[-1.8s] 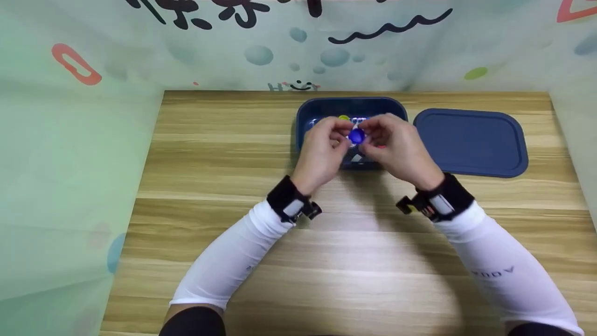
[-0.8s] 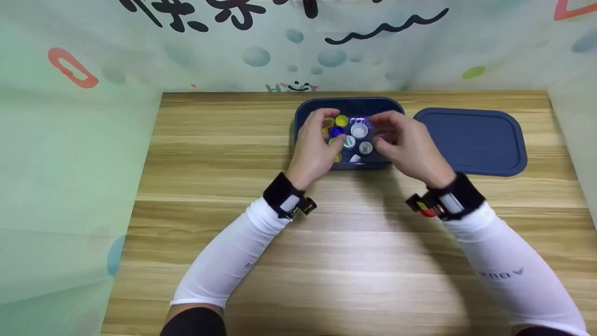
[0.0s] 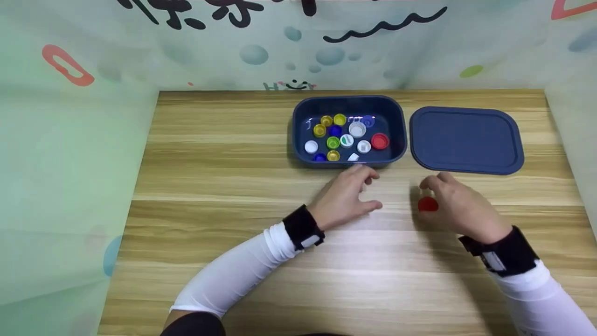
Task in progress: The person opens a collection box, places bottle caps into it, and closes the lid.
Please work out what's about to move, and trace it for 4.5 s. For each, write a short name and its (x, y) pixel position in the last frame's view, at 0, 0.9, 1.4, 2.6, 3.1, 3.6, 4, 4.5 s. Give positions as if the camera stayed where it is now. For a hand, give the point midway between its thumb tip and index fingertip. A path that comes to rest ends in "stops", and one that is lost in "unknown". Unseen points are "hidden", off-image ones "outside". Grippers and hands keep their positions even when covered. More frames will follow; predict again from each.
red bottle cap: (427, 204) (374, 210) (374, 205) (377, 130) (371, 120) stops
left hand: (378, 185) (373, 203) (369, 198) (367, 126) (363, 121) (344, 118) (299, 124) (274, 141)
right hand: (420, 194) (379, 206) (376, 203) (384, 125) (395, 119) (435, 112) (492, 117) (517, 134)

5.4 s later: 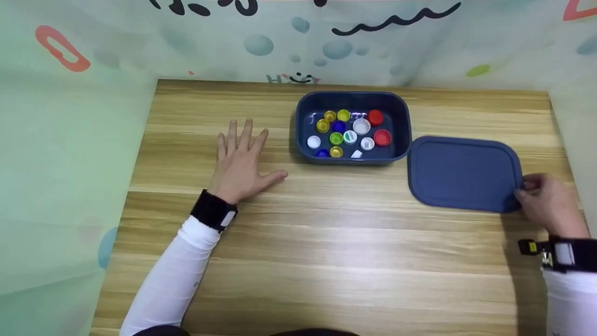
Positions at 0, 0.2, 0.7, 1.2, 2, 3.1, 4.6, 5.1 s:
dark blue box lid: (465, 174) (453, 191) (400, 207) (363, 211) (357, 209) (356, 208) (359, 117) (354, 121)
left hand: (274, 146) (275, 150) (281, 158) (298, 188) (297, 188) (302, 189) (298, 115) (300, 117)
right hand: (520, 178) (507, 191) (453, 206) (417, 208) (410, 207) (409, 206) (414, 115) (407, 117)

